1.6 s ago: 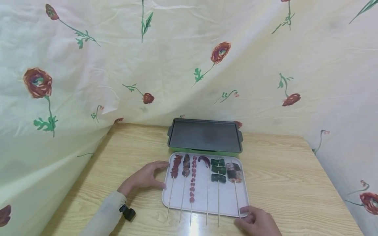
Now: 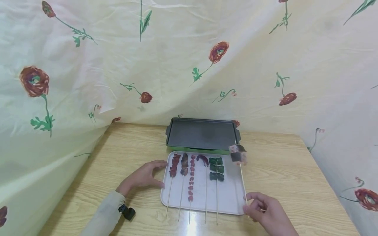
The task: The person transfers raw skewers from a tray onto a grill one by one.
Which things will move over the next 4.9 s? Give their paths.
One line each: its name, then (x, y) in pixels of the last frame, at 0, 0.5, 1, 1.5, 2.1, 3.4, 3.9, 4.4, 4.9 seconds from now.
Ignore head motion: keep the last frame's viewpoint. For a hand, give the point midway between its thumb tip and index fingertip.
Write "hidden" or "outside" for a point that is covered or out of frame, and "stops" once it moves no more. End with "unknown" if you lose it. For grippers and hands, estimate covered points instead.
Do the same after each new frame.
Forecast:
pink and black fish skewer: (239, 155) (240, 137) (233, 129) (230, 129) stops
right hand: (250, 203) (247, 178) (239, 163) (237, 160) (236, 159) (247, 171) (236, 193) (229, 207) (224, 212)

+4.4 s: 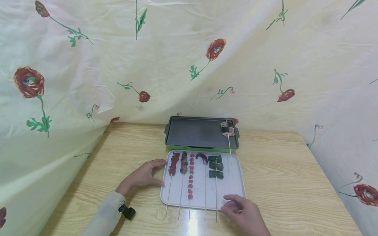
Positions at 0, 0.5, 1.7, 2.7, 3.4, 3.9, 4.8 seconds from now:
green pepper skewer: (216, 167) (216, 167) (216, 168) (216, 151) (216, 129) stops
right hand: (228, 205) (224, 210) (224, 214) (226, 203) (225, 170) (224, 159) (222, 154)

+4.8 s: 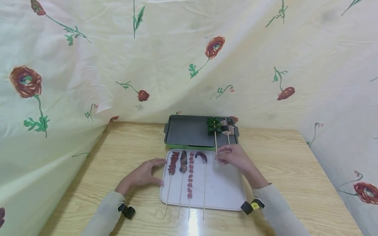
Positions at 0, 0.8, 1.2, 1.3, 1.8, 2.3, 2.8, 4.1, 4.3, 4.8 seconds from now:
curved purple tentacle skewer: (202, 156) (202, 156) (202, 156) (202, 156) (202, 156) (202, 156) (202, 156) (203, 154) (203, 152) (203, 140)
right hand: (222, 154) (224, 156) (227, 158) (228, 160) (218, 184) (211, 203) (210, 209) (213, 209) (214, 209) (216, 201)

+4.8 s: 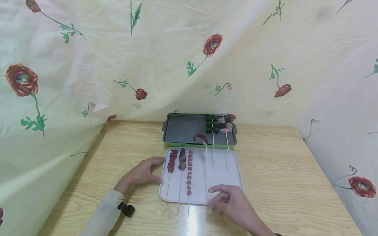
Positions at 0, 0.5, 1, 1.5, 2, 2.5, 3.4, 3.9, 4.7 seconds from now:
curved purple tentacle skewer: (202, 138) (206, 119) (202, 115) (201, 117) stops
right hand: (215, 197) (217, 172) (212, 159) (210, 154) (209, 152) (210, 152) (216, 156) (211, 174) (199, 204)

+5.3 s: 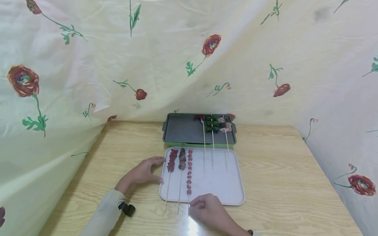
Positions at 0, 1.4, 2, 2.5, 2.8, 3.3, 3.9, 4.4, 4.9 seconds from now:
small red sausage skewer: (190, 172) (191, 172) (192, 170) (195, 149) (195, 137) (194, 126) (193, 129) stops
right hand: (196, 210) (197, 210) (202, 214) (202, 191) (202, 177) (200, 158) (199, 155) stops

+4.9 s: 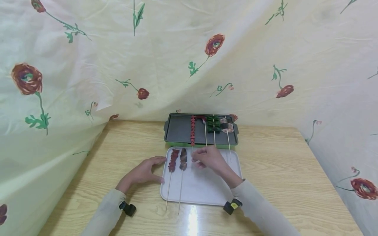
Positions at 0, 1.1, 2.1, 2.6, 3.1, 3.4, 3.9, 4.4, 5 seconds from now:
brown meat skewer: (184, 159) (184, 159) (184, 159) (183, 159) (184, 159) (185, 159) (183, 157) (184, 143) (188, 117)
right hand: (199, 156) (195, 196) (186, 203) (184, 203) (186, 203) (189, 202) (191, 206) (191, 192) (191, 161)

